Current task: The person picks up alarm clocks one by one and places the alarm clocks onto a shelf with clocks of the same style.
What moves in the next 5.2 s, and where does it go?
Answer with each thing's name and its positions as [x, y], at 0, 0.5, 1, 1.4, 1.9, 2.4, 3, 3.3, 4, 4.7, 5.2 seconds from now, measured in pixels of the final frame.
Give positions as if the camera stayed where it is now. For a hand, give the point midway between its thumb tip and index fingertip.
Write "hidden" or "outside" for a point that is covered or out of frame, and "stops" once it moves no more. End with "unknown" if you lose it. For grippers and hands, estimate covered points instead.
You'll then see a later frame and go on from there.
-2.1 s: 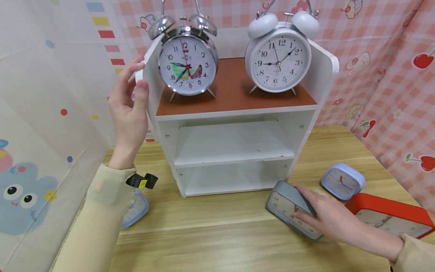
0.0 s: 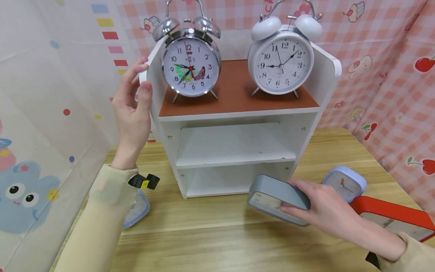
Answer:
gray rectangular alarm clock: [280, 200] [273, 194] [264, 185] [254, 174] [243, 159] [234, 148] [225, 144] [221, 145] [217, 146] [218, 143] [219, 141]
right hand: [279, 196] [273, 190] [265, 181] [254, 171] [243, 156] [234, 146] [225, 143] [222, 144] [217, 145] [213, 140] [214, 137]

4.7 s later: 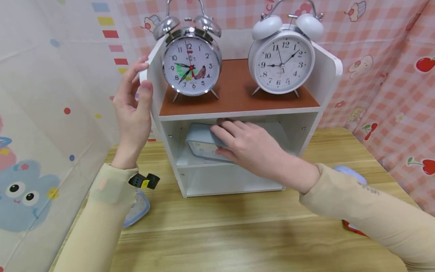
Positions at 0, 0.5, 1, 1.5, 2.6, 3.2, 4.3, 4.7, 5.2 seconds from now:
gray rectangular alarm clock: [218, 143] [219, 140] [221, 140] [216, 140] [205, 139] [202, 138] stops
right hand: [213, 139] [214, 137] [215, 138] [211, 137] [202, 134] [198, 134] [197, 134] [201, 149] [220, 169]

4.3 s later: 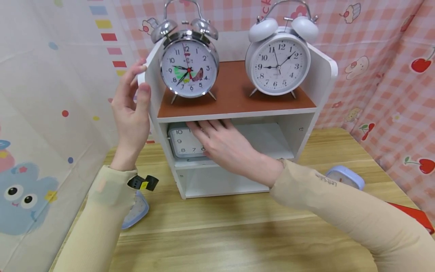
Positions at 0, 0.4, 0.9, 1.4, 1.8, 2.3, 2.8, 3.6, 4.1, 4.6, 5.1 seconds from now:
red rectangular alarm clock: [409, 215] [409, 215] [409, 215] [409, 215] [409, 215] [409, 215] [409, 215] [409, 215] [409, 215] [409, 215] [388, 220]
right hand: [195, 136] [200, 150] [218, 170] [246, 172] [273, 171] [303, 174] [321, 180] [346, 193] [353, 196] [357, 203] [356, 203]

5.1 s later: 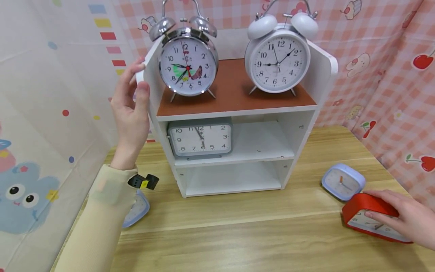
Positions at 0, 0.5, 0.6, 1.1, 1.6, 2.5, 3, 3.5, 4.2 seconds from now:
red rectangular alarm clock: [387, 218] [385, 218] [381, 217] [363, 210] [341, 201] [310, 187] [291, 172] [278, 160] [267, 147]
right hand: [357, 201] [357, 202] [355, 202] [336, 200] [316, 197] [287, 188] [271, 176] [260, 164] [246, 154]

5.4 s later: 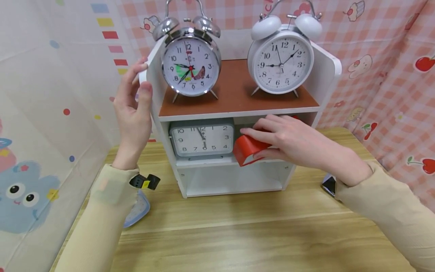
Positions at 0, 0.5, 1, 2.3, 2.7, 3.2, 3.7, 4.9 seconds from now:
right hand: [247, 147] [249, 143] [247, 144] [249, 137] [248, 134] [246, 132] [245, 142] [243, 136]

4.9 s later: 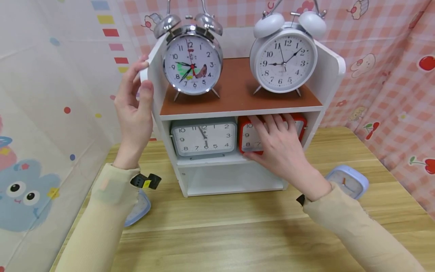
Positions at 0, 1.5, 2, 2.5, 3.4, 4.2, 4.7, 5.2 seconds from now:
right hand: [244, 135] [244, 149] [257, 157] [282, 162] [320, 160] [326, 163] [330, 166] [333, 167]

